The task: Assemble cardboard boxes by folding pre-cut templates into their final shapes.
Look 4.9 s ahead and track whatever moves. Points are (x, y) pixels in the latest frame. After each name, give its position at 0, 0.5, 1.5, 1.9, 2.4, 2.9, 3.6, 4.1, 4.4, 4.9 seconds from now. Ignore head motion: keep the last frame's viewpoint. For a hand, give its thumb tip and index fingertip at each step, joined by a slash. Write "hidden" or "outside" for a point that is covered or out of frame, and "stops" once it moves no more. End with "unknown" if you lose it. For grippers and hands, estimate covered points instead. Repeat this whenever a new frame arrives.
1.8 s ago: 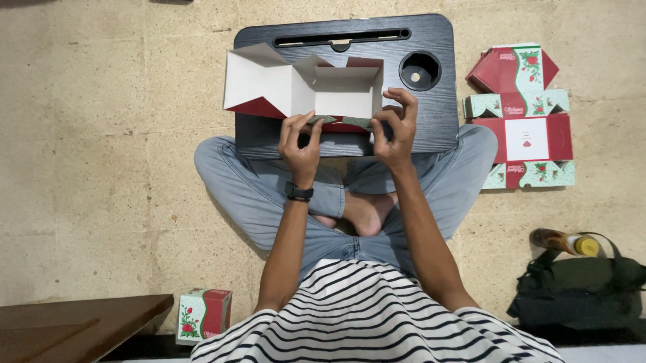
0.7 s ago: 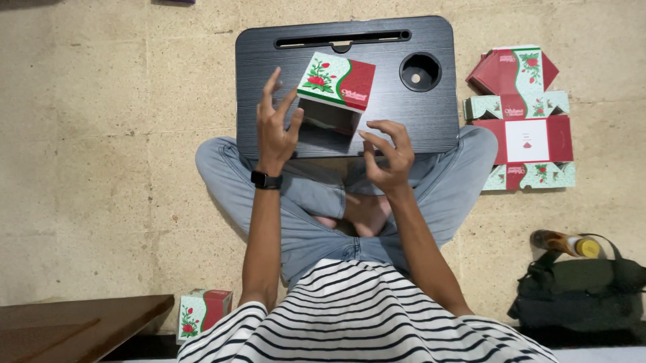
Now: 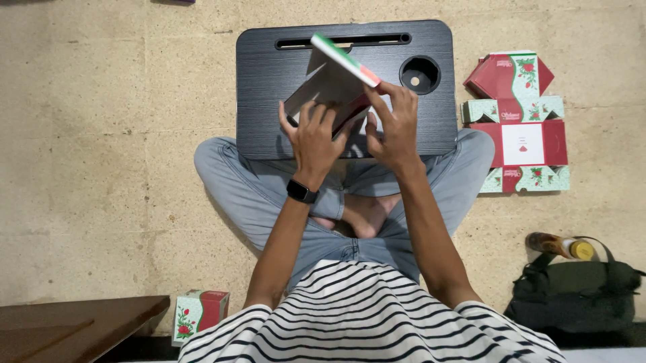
red and mint floral cardboard box: (331, 89) (345, 89) (370, 95) (371, 95) (372, 94) (373, 94) (374, 93) (372, 93) (369, 86) (355, 81)
left hand: (347, 124)/(337, 112) (348, 127)/(348, 125) (339, 125)/(341, 124) (342, 128)/(345, 126) (348, 131)/(350, 125) (341, 134)/(331, 137) (344, 131)/(340, 126) (344, 127)/(349, 119) (354, 127)/(357, 115) (361, 155)/(369, 149)
right hand: (371, 114)/(364, 84) (394, 106)/(414, 86) (376, 120)/(378, 118) (383, 120)/(370, 120) (375, 123)/(364, 123) (376, 123)/(365, 123) (376, 126)/(362, 126) (376, 123)/(365, 126) (376, 120)/(364, 123) (380, 99)/(378, 88)

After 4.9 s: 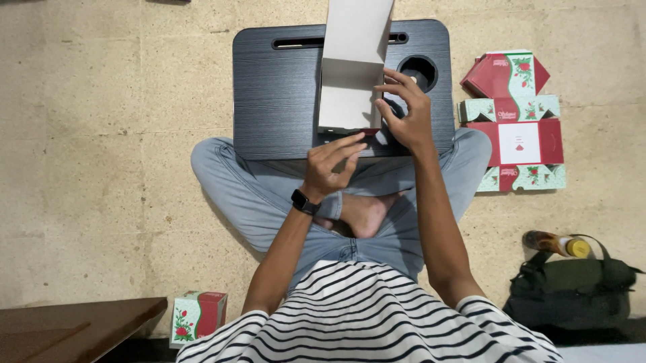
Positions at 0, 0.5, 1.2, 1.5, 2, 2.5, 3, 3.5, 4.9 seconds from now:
left hand: (359, 154)/(367, 148) (298, 24)/(303, 18) (333, 3)/(340, 1) (345, 25)/(347, 25) (341, 46)/(352, 35) (341, 48)/(337, 44) (326, 73)/(323, 54) (337, 69)/(333, 56) (341, 122)/(341, 119)
right hand: (378, 99)/(376, 88) (415, 14)/(405, 14) (403, 3)/(389, 2) (365, 27)/(371, 20) (372, 39)/(380, 33) (384, 42)/(391, 43) (383, 63)/(385, 54) (393, 55)/(394, 51) (384, 111)/(383, 109)

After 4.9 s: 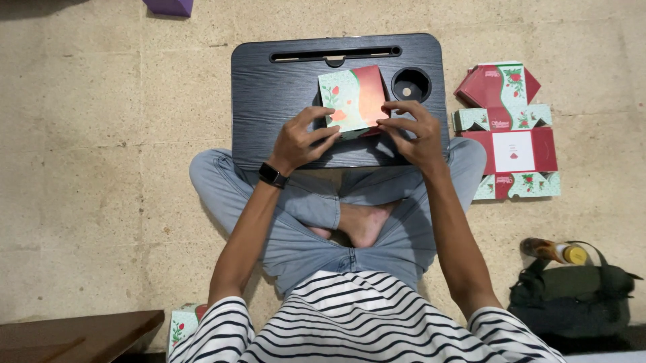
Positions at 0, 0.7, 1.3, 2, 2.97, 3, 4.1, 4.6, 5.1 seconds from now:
red and mint floral cardboard box: (354, 101) (343, 165) stops
black lap desk: (339, 102) (339, 102) (336, 100) (337, 102) (363, 114) (365, 116) (347, 141) (336, 149) (336, 151)
left hand: (337, 133)/(337, 131) (250, 151)/(203, 159) (271, 148)/(236, 155) (274, 154)/(241, 156) (275, 184)/(238, 173) (276, 186)/(239, 176) (275, 219)/(258, 202) (254, 227)/(249, 212) (269, 223)/(262, 202)
right hand: (379, 123)/(378, 121) (439, 126)/(452, 126) (416, 144)/(430, 136) (422, 139)/(431, 134) (471, 174)/(477, 172) (473, 177)/(479, 175) (458, 191)/(461, 186) (431, 193)/(437, 191) (435, 195)/(444, 193)

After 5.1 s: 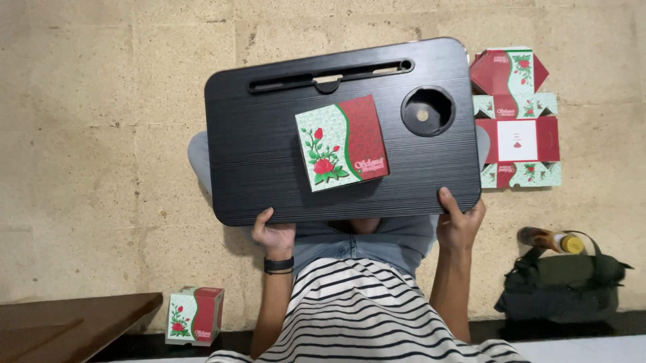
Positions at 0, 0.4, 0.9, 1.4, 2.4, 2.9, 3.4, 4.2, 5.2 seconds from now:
red and mint floral cardboard box: (342, 143) (342, 143) (342, 143) (342, 143) (342, 143) (342, 143) (342, 143) (352, 153) (222, 173)
black lap desk: (342, 134) (333, 128) (335, 135) (342, 138) (340, 181) (357, 192) (350, 168) stops
left hand: (268, 208)/(261, 186) (263, 214)/(253, 182) (268, 220)/(259, 190) (278, 220)/(271, 192) (235, 234)/(260, 223) (254, 204)/(243, 238) (263, 176)/(233, 166) (334, 193)/(338, 134) (195, 189)/(188, 173)
right hand: (442, 182)/(451, 181) (490, 200)/(456, 180) (404, 199)/(391, 190) (381, 219)/(378, 215) (436, 160)/(445, 138) (459, 181)/(471, 159) (437, 156)/(456, 144) (402, 158)/(398, 142) (436, 158)/(440, 150)

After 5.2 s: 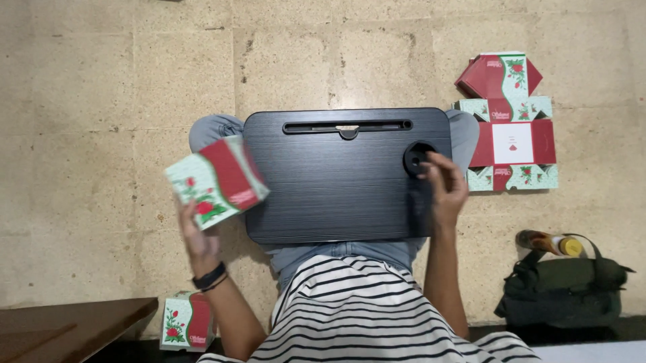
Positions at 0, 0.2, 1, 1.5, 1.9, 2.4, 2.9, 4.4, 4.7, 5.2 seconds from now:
red and mint floral cardboard box: (216, 182) (171, 212) (193, 229) stops
black lap desk: (347, 175) (347, 175) (363, 185) (353, 157) (348, 159) (350, 158) (351, 158) (354, 154) stops
flat floral box template: (509, 128) (509, 128) (509, 128) (509, 128) (509, 128) (511, 120) (514, 123) (549, 104) (383, 163) (351, 162)
left hand: (190, 197)/(184, 181) (151, 223)/(149, 218) (241, 195)/(245, 204) (252, 179)/(245, 173) (250, 178)/(243, 175) (251, 178)/(238, 175) (250, 178)/(240, 174) (287, 175)/(289, 171) (313, 174)/(319, 166) (276, 180)/(266, 159)
right hand: (429, 166)/(432, 158) (475, 169)/(478, 167) (471, 190)/(486, 189) (456, 164)/(468, 157) (477, 165)/(471, 160) (501, 172)/(513, 191) (509, 176)/(515, 185) (469, 153)/(474, 171) (313, 207)/(317, 193) (336, 209)/(329, 184)

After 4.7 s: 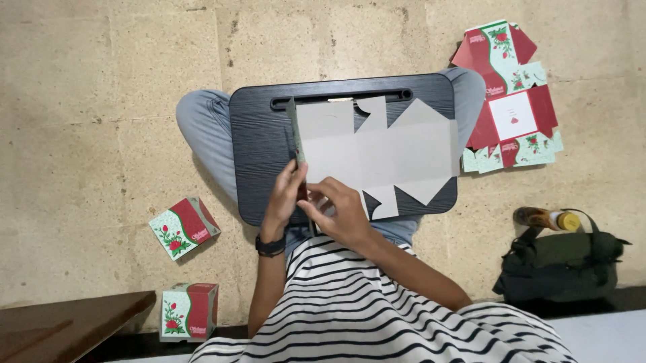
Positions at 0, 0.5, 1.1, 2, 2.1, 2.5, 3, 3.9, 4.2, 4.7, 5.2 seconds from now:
flat floral box template: (368, 156) (338, 156) (298, 164) (291, 158) (287, 157) (282, 156) stops
left hand: (300, 168)/(306, 160) (263, 175)/(252, 154) (328, 170)/(327, 145) (343, 164)/(363, 144) (353, 155)/(370, 132) (371, 131)/(357, 107) (372, 132)/(358, 110) (371, 127)/(354, 108) (370, 127)/(354, 108) (370, 127)/(354, 107) (368, 135)/(359, 107)
right hand: (300, 203)/(304, 188) (325, 203)/(317, 178) (339, 177)/(339, 149) (378, 165)/(377, 155) (376, 166)/(372, 159) (371, 168)/(366, 160) (379, 133)/(389, 131) (370, 152)/(391, 155) (371, 162)/(389, 164) (371, 178)/(390, 179) (375, 162)/(371, 160)

